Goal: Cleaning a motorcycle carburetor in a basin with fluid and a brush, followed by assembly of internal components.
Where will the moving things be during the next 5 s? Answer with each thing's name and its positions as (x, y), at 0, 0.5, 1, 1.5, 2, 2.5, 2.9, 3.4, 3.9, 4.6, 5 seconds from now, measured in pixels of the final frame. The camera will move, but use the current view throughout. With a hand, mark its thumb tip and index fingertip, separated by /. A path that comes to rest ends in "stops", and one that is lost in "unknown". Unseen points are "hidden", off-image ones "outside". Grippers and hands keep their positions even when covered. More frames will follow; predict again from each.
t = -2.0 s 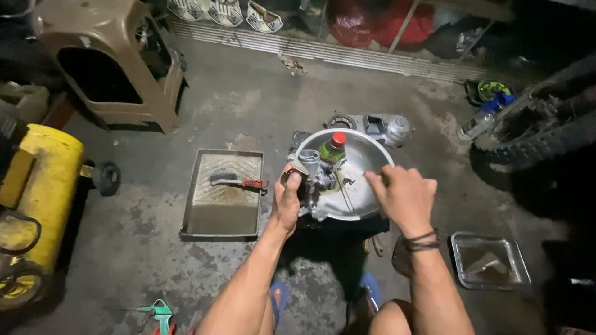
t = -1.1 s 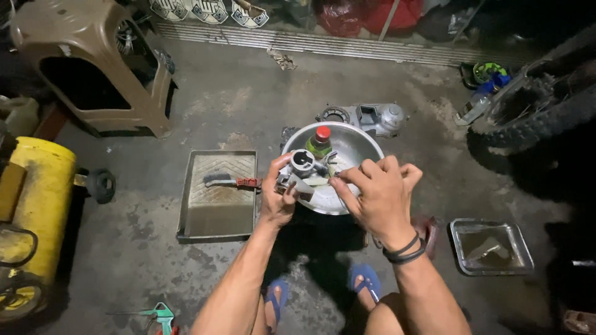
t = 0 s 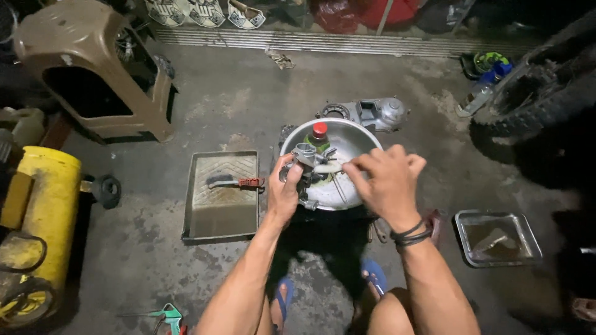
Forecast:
metal carburetor body: (302, 167) (296, 167) (295, 175) (297, 175) (294, 172) (294, 175) (298, 179) (295, 176) (291, 172) (304, 178) (304, 177)
white toothbrush: (334, 168) (332, 166) (324, 165) (329, 162) (334, 173) (344, 164) (311, 175) (302, 165) (304, 167) (310, 166) (311, 163)
left hand: (302, 165)/(300, 156) (296, 164)/(290, 152) (273, 156)/(291, 160) (268, 154)/(296, 169) (297, 169)/(297, 173) (288, 164)/(297, 173) (294, 173)/(299, 184) (291, 168)/(297, 181) (286, 164)/(294, 178) (304, 172)/(307, 188) (307, 177)/(309, 188)
right hand: (347, 166)/(354, 169) (348, 168)/(351, 170) (336, 167)/(335, 173) (344, 163)/(343, 171) (340, 175)/(339, 175) (357, 165)/(359, 164) (324, 183)/(324, 180) (318, 177)/(315, 180) (320, 177)/(320, 187) (324, 176)/(334, 195) (325, 173)/(335, 193)

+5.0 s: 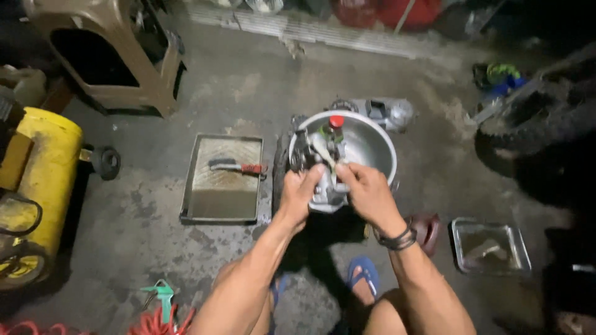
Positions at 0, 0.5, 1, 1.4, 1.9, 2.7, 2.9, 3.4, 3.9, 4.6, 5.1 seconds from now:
metal carburetor body: (319, 170) (308, 164) (306, 166) (306, 165) (302, 168) (309, 172) (312, 175) (312, 174) (324, 180) (315, 156) (296, 159)
white toothbrush: (327, 156) (326, 163) (324, 164) (323, 162) (351, 167) (346, 171) (323, 166) (320, 168) (347, 154) (335, 171) (325, 184)
left hand: (322, 170)/(323, 181) (312, 160)/(311, 172) (305, 161)/(306, 174) (305, 162)/(306, 173) (298, 162)/(305, 173) (306, 166)/(310, 185) (309, 169)/(315, 190) (304, 169)/(307, 189) (326, 174)/(318, 188) (288, 158)/(292, 133) (272, 153)/(287, 149)
right hand: (340, 168)/(348, 189) (338, 172)/(348, 199) (336, 174)/(340, 197) (336, 173)/(340, 195) (365, 177)/(368, 188) (363, 181)/(360, 182) (341, 180)/(339, 179) (339, 182)/(338, 186) (338, 175)/(344, 164) (318, 179)/(318, 177) (342, 201)/(341, 190)

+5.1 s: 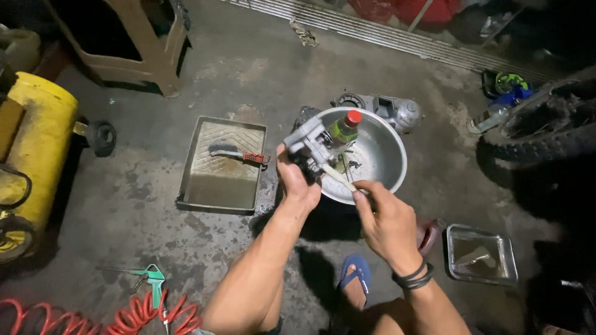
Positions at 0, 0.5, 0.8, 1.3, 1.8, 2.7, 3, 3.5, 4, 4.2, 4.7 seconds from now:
metal carburetor body: (308, 149) (315, 157) (316, 157) (314, 158) (319, 162) (301, 153) (298, 152) (296, 155) (299, 156) (299, 155) (294, 153)
white toothbrush: (339, 178) (341, 183) (336, 184) (340, 180) (341, 179) (325, 181) (324, 179) (322, 177) (327, 179) (328, 175) (339, 171)
left hand: (284, 140)/(300, 138) (293, 143)/(310, 135) (295, 141)/(310, 137) (289, 141)/(304, 136) (295, 144)/(310, 140) (274, 141)/(291, 137) (272, 140)/(289, 132) (271, 142)/(289, 136) (268, 144)/(287, 137) (271, 146)/(287, 137) (268, 147)/(280, 145)
right hand: (356, 196)/(355, 185) (359, 191)/(356, 194) (350, 189)/(350, 193) (359, 187)/(356, 191) (357, 185)/(357, 187) (336, 182)/(336, 192) (337, 184)/(339, 196) (336, 181)/(336, 186) (340, 182)/(340, 189) (345, 178)/(346, 187) (360, 179)/(359, 194)

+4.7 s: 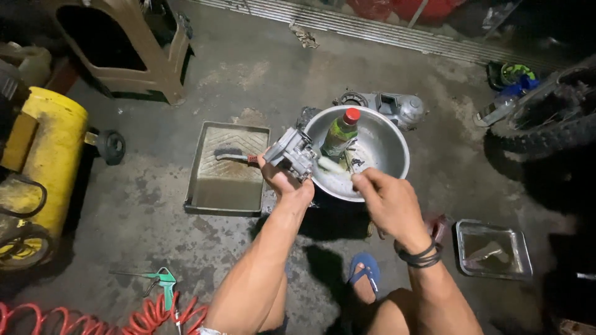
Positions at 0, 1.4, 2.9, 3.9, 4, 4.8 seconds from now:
metal carburetor body: (292, 154) (282, 155) (293, 154) (299, 154) (302, 153) (321, 157)
white toothbrush: (337, 170) (316, 178) (382, 167) (335, 180) (334, 178) (346, 177)
left hand: (267, 149)/(279, 147) (261, 145)/(279, 135) (265, 150)/(288, 136) (283, 142)/(309, 128) (285, 144)/(310, 130) (291, 148)/(308, 137)
right hand: (358, 177)/(358, 192) (336, 185)/(339, 196) (395, 175)/(399, 179) (355, 191)/(360, 197) (351, 189)/(356, 194) (360, 177)/(365, 186)

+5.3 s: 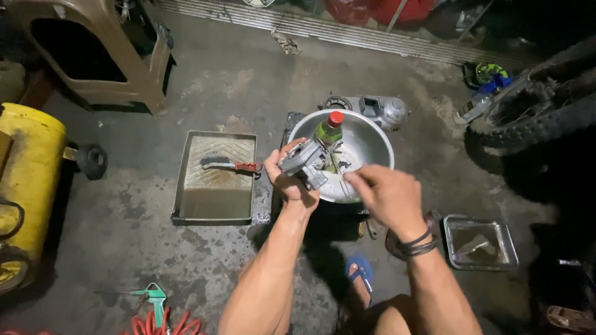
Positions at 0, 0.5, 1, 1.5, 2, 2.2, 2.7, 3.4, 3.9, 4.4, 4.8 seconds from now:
metal carburetor body: (304, 163) (317, 165) (318, 168) (321, 165) (311, 162) (310, 163) (300, 161) (291, 176) (296, 179) (310, 168) (293, 158)
white toothbrush: (335, 177) (335, 180) (334, 183) (333, 178) (330, 186) (328, 185) (323, 188) (349, 181) (339, 182) stops
left hand: (272, 150)/(299, 138) (286, 144)/(317, 140) (288, 142)/(316, 141) (291, 143)/(315, 141) (284, 143)/(302, 141) (284, 145)/(300, 141) (274, 147)/(291, 141) (253, 153)/(282, 147) (272, 165)/(296, 156) (283, 145)/(314, 146) (294, 144)/(296, 146)
right hand: (352, 177)/(358, 187) (348, 181)/(352, 192) (351, 182)/(354, 194) (348, 179)/(350, 185) (338, 182)/(340, 192) (337, 181)/(337, 188) (340, 181)/(340, 189) (365, 183)/(367, 175) (336, 191)/(337, 157) (332, 178)/(334, 142) (345, 121)/(375, 66)

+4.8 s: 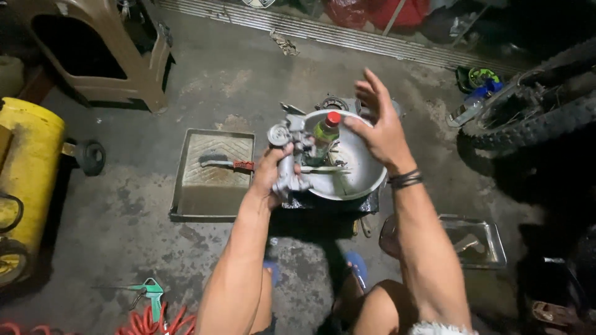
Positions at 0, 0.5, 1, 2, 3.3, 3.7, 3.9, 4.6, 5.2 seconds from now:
metal carburetor body: (290, 156) (287, 143) (307, 147) (316, 150) (317, 153) (317, 153) (315, 156) (318, 151) (321, 152)
green bottle with red cap: (324, 135) (344, 116) (381, 113) (384, 133) (382, 154) (379, 156) (377, 154) (387, 146) (382, 159)
left hand: (290, 143)/(293, 146) (291, 140)/(288, 141) (313, 149)/(302, 137) (317, 150)/(309, 134) (320, 149)/(314, 140) (318, 145)/(315, 150) (314, 135)/(316, 142) (319, 154)/(311, 139) (330, 158)/(312, 133)
right hand: (339, 120)/(367, 71) (334, 126)/(357, 99) (372, 113)/(398, 91) (382, 150)/(385, 115) (379, 171)/(379, 134) (376, 174)/(376, 137) (374, 171)/(373, 134) (388, 161)/(388, 128) (383, 173)/(386, 143)

